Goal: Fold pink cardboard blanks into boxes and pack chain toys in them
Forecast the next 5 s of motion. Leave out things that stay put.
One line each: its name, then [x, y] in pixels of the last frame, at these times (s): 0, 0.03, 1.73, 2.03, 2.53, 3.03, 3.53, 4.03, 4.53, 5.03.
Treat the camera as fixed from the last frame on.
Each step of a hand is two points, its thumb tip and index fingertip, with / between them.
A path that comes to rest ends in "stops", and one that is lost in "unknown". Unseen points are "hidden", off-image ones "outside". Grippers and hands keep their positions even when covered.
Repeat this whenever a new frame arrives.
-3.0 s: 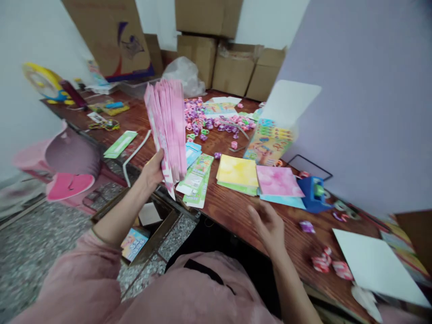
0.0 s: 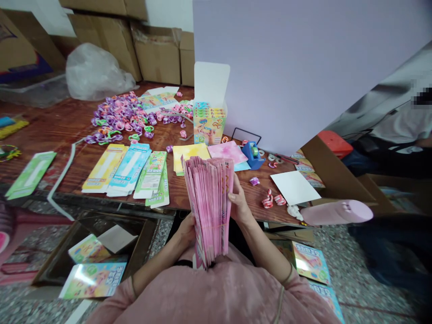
thick stack of pink cardboard blanks: [209, 207] [209, 207] [129, 162] [60, 140] [74, 149] [88, 160] stops
thin stack of pink cardboard blanks: hidden hidden [256, 175] [249, 185] [225, 195] [229, 192] [247, 196] [213, 196] [223, 195] [225, 180]
left hand: [199, 216]/[203, 213] [199, 216]/[203, 213] [121, 184]/[119, 174] [59, 145]/[47, 153] unknown
right hand: [228, 195]/[222, 167] [228, 194]/[222, 167] [272, 172]/[284, 157] [260, 182]/[268, 175] [233, 195]/[253, 188] [234, 196]/[251, 190] [237, 202]/[241, 194] [241, 203]/[235, 200] [235, 190]/[236, 190] [224, 196]/[223, 196]

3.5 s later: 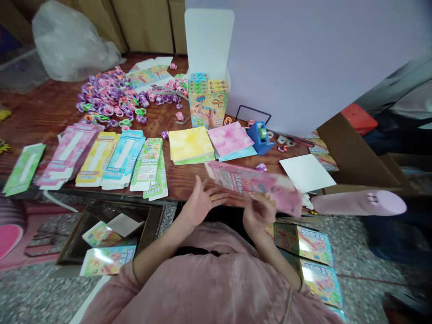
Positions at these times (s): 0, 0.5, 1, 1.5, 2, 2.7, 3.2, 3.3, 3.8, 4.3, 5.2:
thin stack of pink cardboard blanks: [253, 187] [215, 188] [226, 185] [228, 169] [228, 180] [229, 186] [224, 183] stops
pink cardboard window box: hidden hidden hidden hidden hidden [230, 179] [223, 221] [223, 224] [222, 226] [233, 219] [238, 208]
left hand: [203, 174]/[219, 181] [218, 191]/[222, 187] [229, 181]/[230, 181] [227, 179]/[224, 170] [225, 179]/[228, 169] [236, 179]/[223, 174] [244, 226]/[247, 223] [245, 226]/[244, 235] [244, 216]/[242, 235] [234, 227]/[230, 207] [233, 217]/[230, 193]
right hand: [242, 194]/[246, 185] [245, 195]/[239, 192] [239, 179]/[240, 178] [226, 187]/[225, 187] [246, 176]/[256, 163] [249, 176]/[252, 167] [254, 197]/[257, 181] [253, 201]/[255, 185] [249, 216]/[240, 196] [256, 218]/[247, 201] [258, 201]/[252, 186]

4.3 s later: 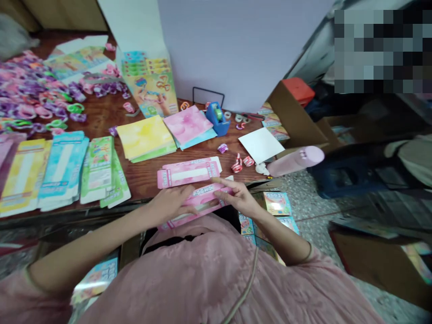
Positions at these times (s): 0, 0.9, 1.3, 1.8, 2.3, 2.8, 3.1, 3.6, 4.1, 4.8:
pink cardboard window box: [197, 202] [201, 191] [194, 179] [195, 188] [195, 194] [197, 198] [197, 198] [199, 197] [200, 197] [196, 188]
left hand: [200, 210]/[197, 192] [201, 200]/[194, 179] [196, 189]/[188, 165] [197, 192]/[189, 173] [199, 199]/[191, 178] [200, 205]/[194, 182] [199, 206]/[192, 182] [200, 204]/[193, 181] [200, 202]/[193, 182] [205, 201]/[193, 171]
right hand: [213, 195]/[205, 182] [212, 180]/[208, 167] [228, 163]/[228, 157] [217, 175]/[220, 180] [216, 182]/[212, 185] [217, 195]/[207, 190] [217, 196]/[202, 188] [219, 195]/[204, 187] [212, 188]/[204, 183] [200, 181]/[197, 173]

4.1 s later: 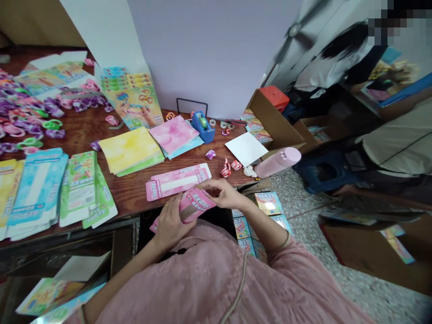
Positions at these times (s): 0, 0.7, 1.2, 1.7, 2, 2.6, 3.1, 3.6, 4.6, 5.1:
pink cardboard window box: [190, 207] [184, 198] [183, 194] [175, 196] [177, 196] [180, 196] [178, 193] [177, 197] [180, 202] [184, 206]
left hand: [191, 212]/[182, 192] [195, 210]/[180, 181] [195, 211]/[186, 176] [190, 207]/[178, 175] [192, 206]/[181, 176] [193, 207]/[185, 176] [192, 201]/[178, 173] [195, 207]/[162, 190] [202, 202]/[176, 189] [202, 208]/[190, 195]
right hand: [201, 197]/[193, 192] [188, 191]/[185, 183] [188, 186]/[191, 186] [189, 187]/[186, 189] [190, 192]/[186, 192] [190, 197]/[183, 196] [189, 194]/[179, 194] [188, 205]/[176, 205] [192, 203]/[183, 195] [187, 200]/[195, 193]

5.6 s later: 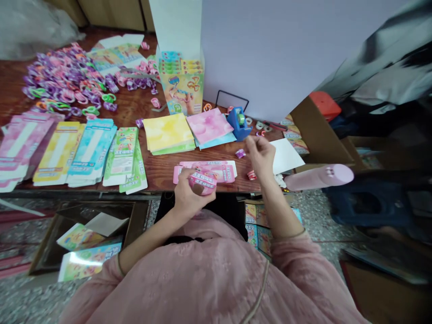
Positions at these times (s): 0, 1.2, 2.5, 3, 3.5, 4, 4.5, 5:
pink cardboard window box: [200, 184] [197, 178] [199, 179] [201, 177] [202, 177] [215, 200] [219, 206] [224, 225]
left hand: [211, 188]/[194, 170] [207, 179]/[188, 163] [209, 178]/[194, 164] [211, 185]/[198, 160] [210, 185]/[200, 160] [208, 229]/[216, 187] [213, 235]/[219, 195] [216, 255]/[222, 207]
right hand: [247, 137]/[243, 145] [243, 133]/[245, 140] [222, 160]/[224, 161] [242, 127]/[245, 129] [244, 134]/[248, 138] [234, 165]/[236, 168] [228, 192]/[234, 190] [229, 213]/[229, 204]

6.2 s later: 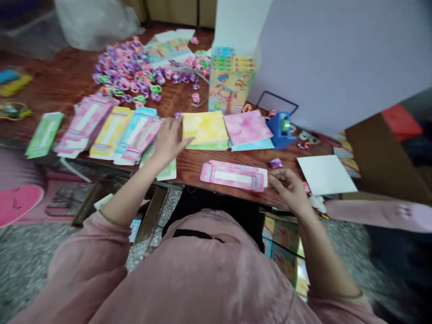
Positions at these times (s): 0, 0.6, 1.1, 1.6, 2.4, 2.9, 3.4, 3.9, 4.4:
thin stack of pink cardboard blanks: [234, 176] [242, 176] [240, 182] stops
pink cardboard window box: [234, 176] [240, 176] [247, 173] [229, 201] [234, 200] [236, 208] [234, 200] [235, 189] [234, 191]
left hand: [197, 140]/[187, 122] [227, 183]/[231, 165] [240, 177]/[236, 160] [242, 199]/[239, 213] [231, 210]/[223, 185] [228, 215]/[220, 211] [236, 207]/[234, 179] [235, 208]/[226, 175] [240, 207]/[225, 174]
right hand: [268, 177]/[271, 177] [248, 177]/[261, 163] [274, 171]/[290, 155] [256, 188]/[268, 150] [254, 197]/[254, 172] [250, 203]/[250, 180] [244, 199]/[249, 171] [256, 193]/[259, 176] [256, 190]/[256, 177]

